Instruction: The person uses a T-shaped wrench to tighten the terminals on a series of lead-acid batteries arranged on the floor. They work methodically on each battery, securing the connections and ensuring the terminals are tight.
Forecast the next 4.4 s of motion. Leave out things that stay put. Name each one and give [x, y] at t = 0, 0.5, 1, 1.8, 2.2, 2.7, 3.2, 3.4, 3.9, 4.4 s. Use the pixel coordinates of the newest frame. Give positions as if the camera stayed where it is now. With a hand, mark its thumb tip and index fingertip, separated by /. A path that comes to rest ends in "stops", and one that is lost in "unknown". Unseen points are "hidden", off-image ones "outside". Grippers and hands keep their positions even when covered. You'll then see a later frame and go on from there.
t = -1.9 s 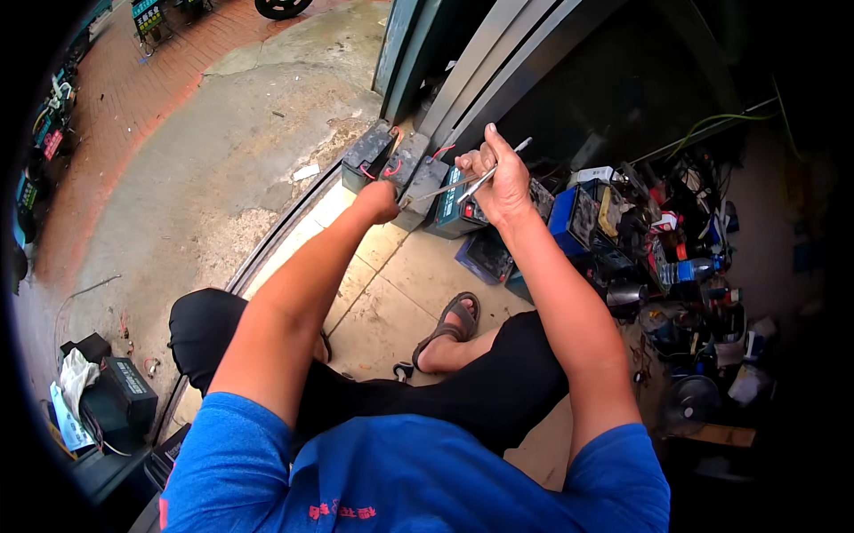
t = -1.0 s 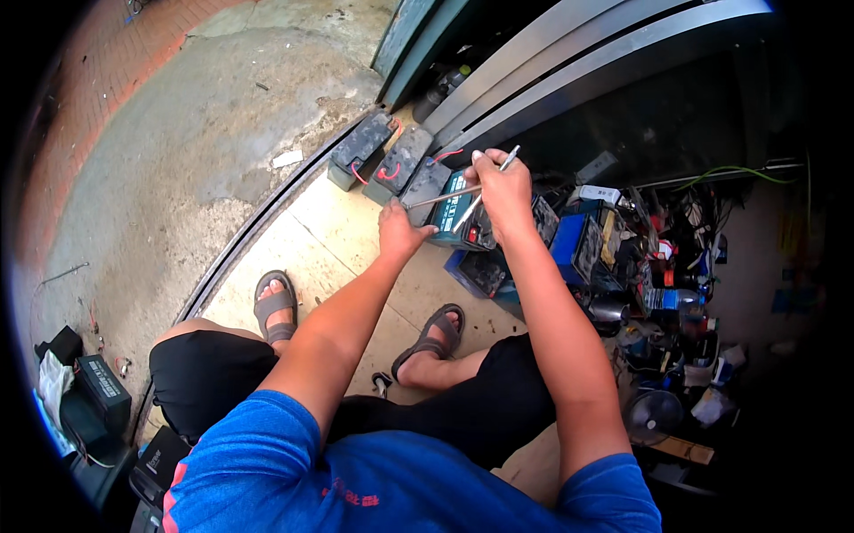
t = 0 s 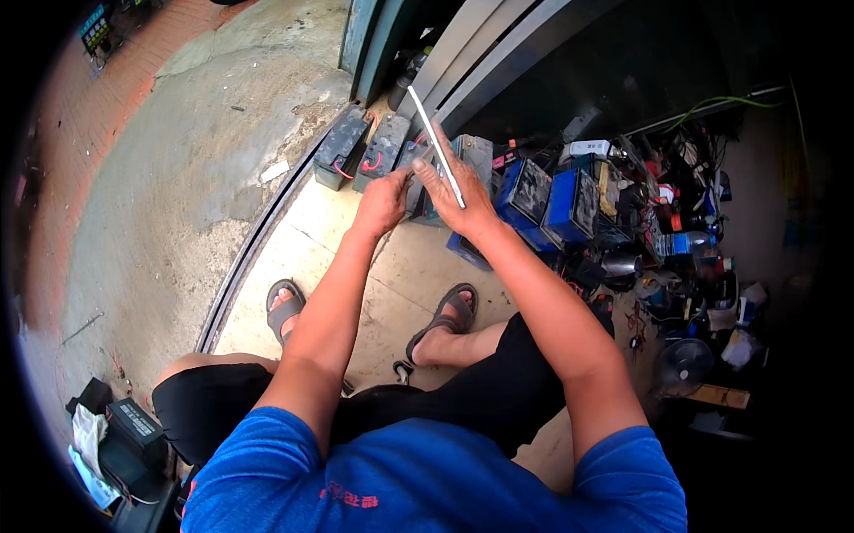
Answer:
metal T-shaped wrench: [431, 152] [422, 142] [421, 148] [429, 152] [454, 137] [516, 136] [532, 146] [534, 147] [537, 139] [481, 136]
dusty grey-topped battery: [412, 200] [412, 200] [412, 200] [412, 200] [412, 200] [412, 200] [412, 200] [412, 200] [412, 200] [402, 174]
left hand: [410, 184]/[412, 170] [410, 176]/[403, 176] [414, 172]/[410, 169] [396, 199]/[388, 194] [393, 192]/[387, 190] [426, 191]/[422, 185] [428, 189]/[427, 184] [430, 189]/[427, 189] [420, 191]/[423, 192] [404, 203]/[411, 203]
right hand: [416, 165]/[438, 126] [413, 157]/[414, 142] [414, 149]/[416, 145] [437, 141]/[425, 141] [480, 117]/[465, 106] [577, 105]/[547, 102] [601, 124]/[578, 117] [600, 126]/[580, 121] [592, 125]/[583, 125] [499, 116]/[482, 118]

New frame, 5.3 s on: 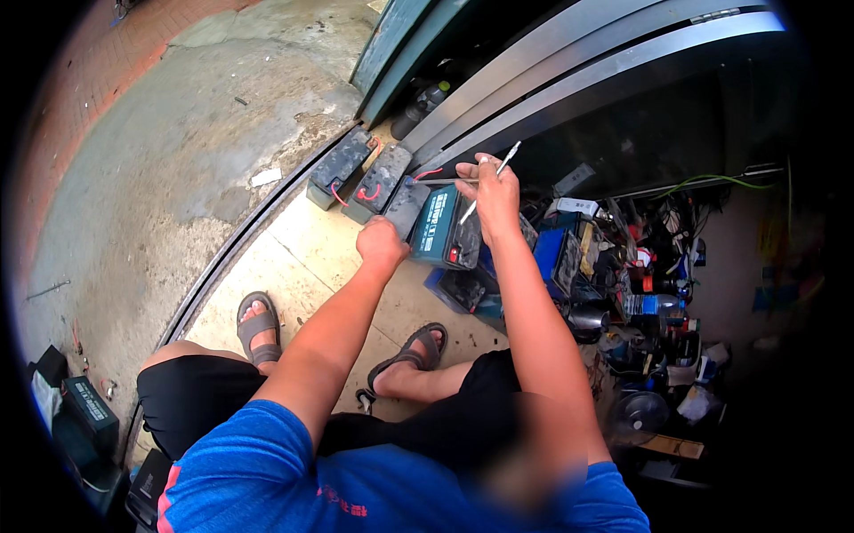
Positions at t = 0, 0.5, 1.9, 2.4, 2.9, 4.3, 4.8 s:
metal T-shaped wrench: [467, 180] [460, 176] [437, 166] [435, 167] [441, 161] [486, 170] [543, 213]
dusty grey-topped battery: [404, 207] [396, 229] stops
short red wire: [428, 173] hidden hidden hidden hidden [394, 221] [396, 261]
left hand: [407, 247]/[379, 226] [399, 266]/[377, 247] [415, 192]/[408, 188] [418, 197]/[408, 192] [418, 188]/[411, 184] [388, 200]/[386, 195] [390, 258]/[395, 260]
right hand: [484, 158]/[475, 157] [470, 158]/[459, 160] [429, 172]/[430, 155] [432, 170]/[431, 157] [434, 163]/[435, 152] [488, 167]/[482, 157] [579, 206]/[565, 180]

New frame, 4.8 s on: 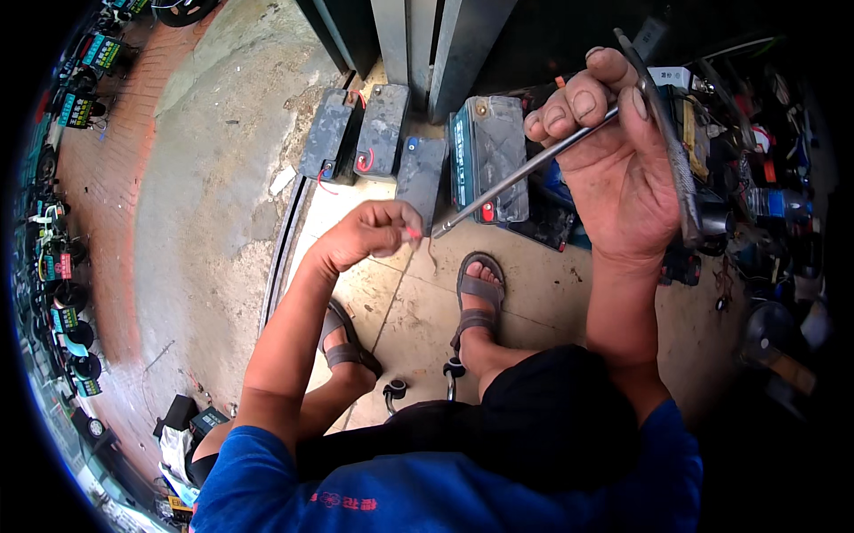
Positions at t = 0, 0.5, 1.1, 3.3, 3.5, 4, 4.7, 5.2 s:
metal T-shaped wrench: [567, 143] [571, 192] [571, 197] [366, 114] [364, 123] [364, 114] [321, 151] [362, 106]
short red wire: [418, 239] [423, 245] [439, 256] hidden hidden hidden hidden hidden
left hand: [408, 238]/[417, 237] [429, 257]/[423, 263] [432, 268]/[431, 263] [388, 167]/[387, 183] [389, 171]/[392, 180] [386, 178]/[369, 161] [386, 170]/[377, 138] [383, 170]/[377, 152]
right hand: [646, 104]/[589, 50] [682, 151]/[659, 110] [702, 177]/[650, 127] [377, 70]/[359, 73] [361, 88]/[363, 72] [360, 87]/[369, 67] [319, 132]/[328, 114] [362, 58]/[352, 42]

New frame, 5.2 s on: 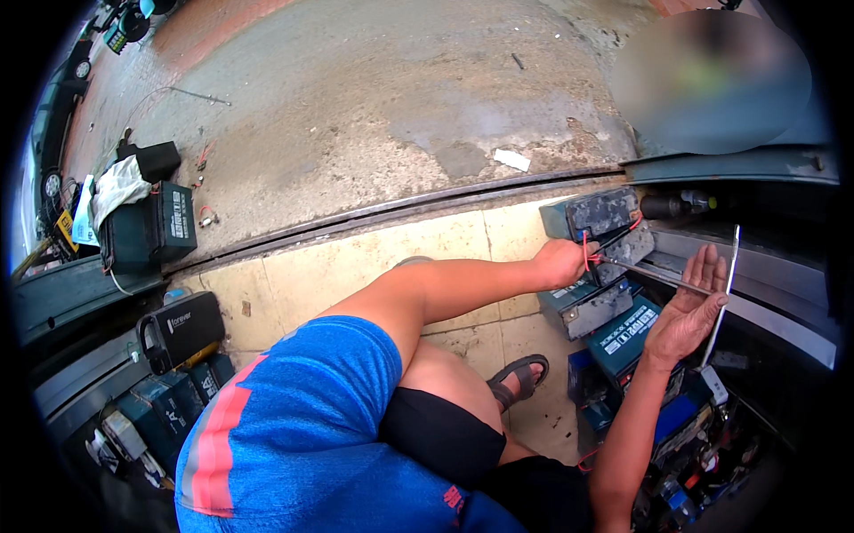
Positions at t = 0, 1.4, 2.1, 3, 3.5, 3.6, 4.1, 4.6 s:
metal T-shaped wrench: [681, 284] [672, 280] [680, 284] [681, 294] [673, 319] [673, 323] [680, 312] [672, 293]
short red wire: [594, 260] hidden hidden [582, 285] [551, 284] [545, 284] [511, 282] [516, 263]
left hand: [586, 264]/[593, 247] [601, 268]/[605, 247] [600, 268]/[606, 245] [597, 267]/[598, 255] [560, 287]/[557, 290] [552, 287]/[549, 292] [549, 253]/[547, 261] [559, 226]/[546, 235]
right hand: [719, 291]/[716, 257] [653, 265]/[656, 251] [651, 262]/[654, 244] [651, 274]/[653, 257] [698, 317]/[704, 291] [707, 328]/[714, 296] [726, 321]/[717, 291] [713, 297]/[705, 269]

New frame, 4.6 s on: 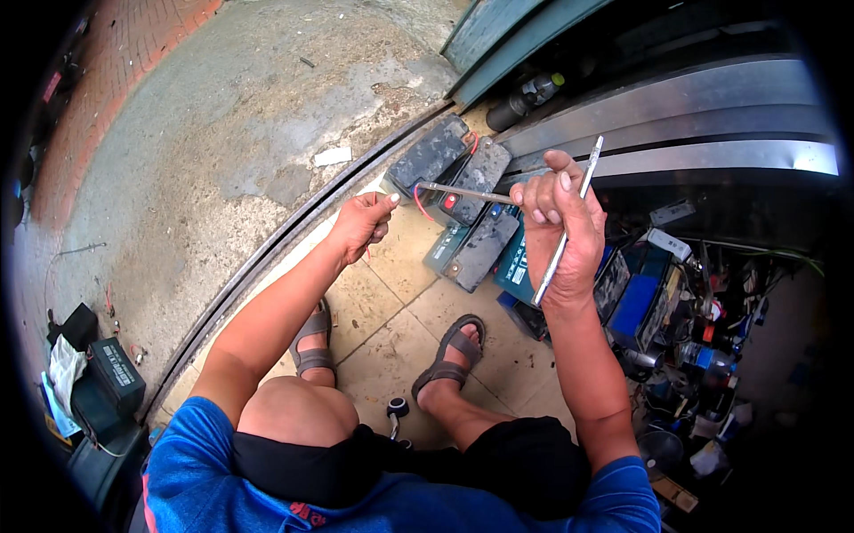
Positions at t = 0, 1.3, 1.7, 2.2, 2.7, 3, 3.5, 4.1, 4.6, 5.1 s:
metal T-shaped wrench: [514, 201] [482, 167] [483, 167] [491, 164] [476, 163] [471, 162] [481, 163] [489, 155] stops
short red wire: [420, 204] [388, 199] [390, 234] stops
left hand: [396, 194]/[391, 209] [406, 201]/[388, 181] [413, 174]/[409, 155] [413, 172]/[408, 150] [414, 172]/[410, 147] [420, 182]/[424, 158] [405, 185]/[409, 192] [434, 197]/[431, 209] [429, 194]/[426, 212] [425, 194]/[425, 210]
right hand: [569, 176]/[544, 152] [498, 134]/[492, 118] [510, 139]/[497, 122] [515, 144]/[497, 125] [486, 142]/[474, 121] [485, 137]/[501, 89] [457, 160]/[454, 154] [450, 166]/[447, 148] [449, 162]/[439, 147] [451, 172]/[445, 157]

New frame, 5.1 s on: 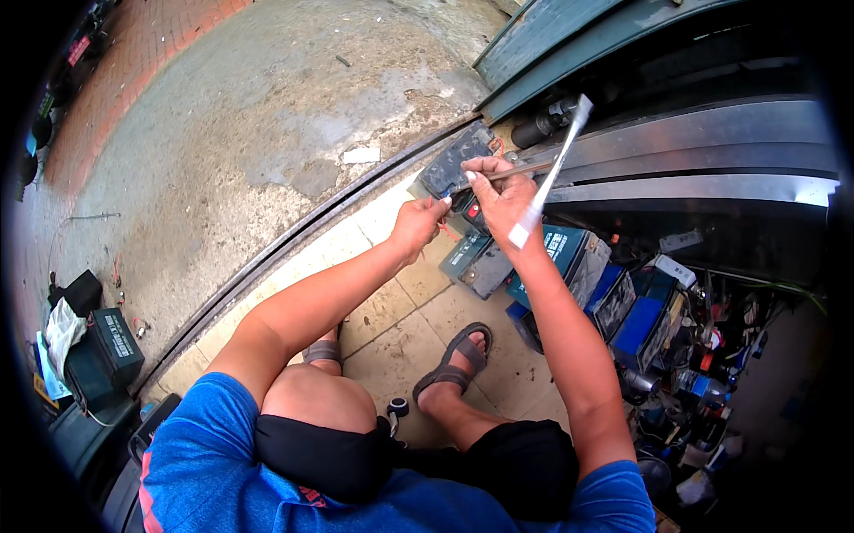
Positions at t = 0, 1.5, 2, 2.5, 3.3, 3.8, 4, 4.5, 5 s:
metal T-shaped wrench: [518, 171] [571, 290] [557, 277] [591, 272] [586, 194] [588, 205] [583, 223] [576, 231] [574, 153]
short red wire: [444, 227] [179, 274] hidden hidden hidden hidden hidden hidden hidden
left hand: [449, 200]/[447, 216] [186, 258]/[191, 261] [204, 245]/[188, 239] [451, 173]/[444, 133] [497, 192]/[507, 144] [489, 197]/[502, 164] [495, 198]/[500, 171] [499, 200]/[497, 175] [485, 213]/[500, 169]
right hand: [479, 182]/[474, 167] [576, 290]/[575, 276] [603, 283]/[590, 253] [662, 271]/[637, 282] [627, 188]/[604, 197] [633, 199]/[609, 206] [628, 221]/[602, 227] [617, 229]/[596, 231] [584, 128]/[589, 127]

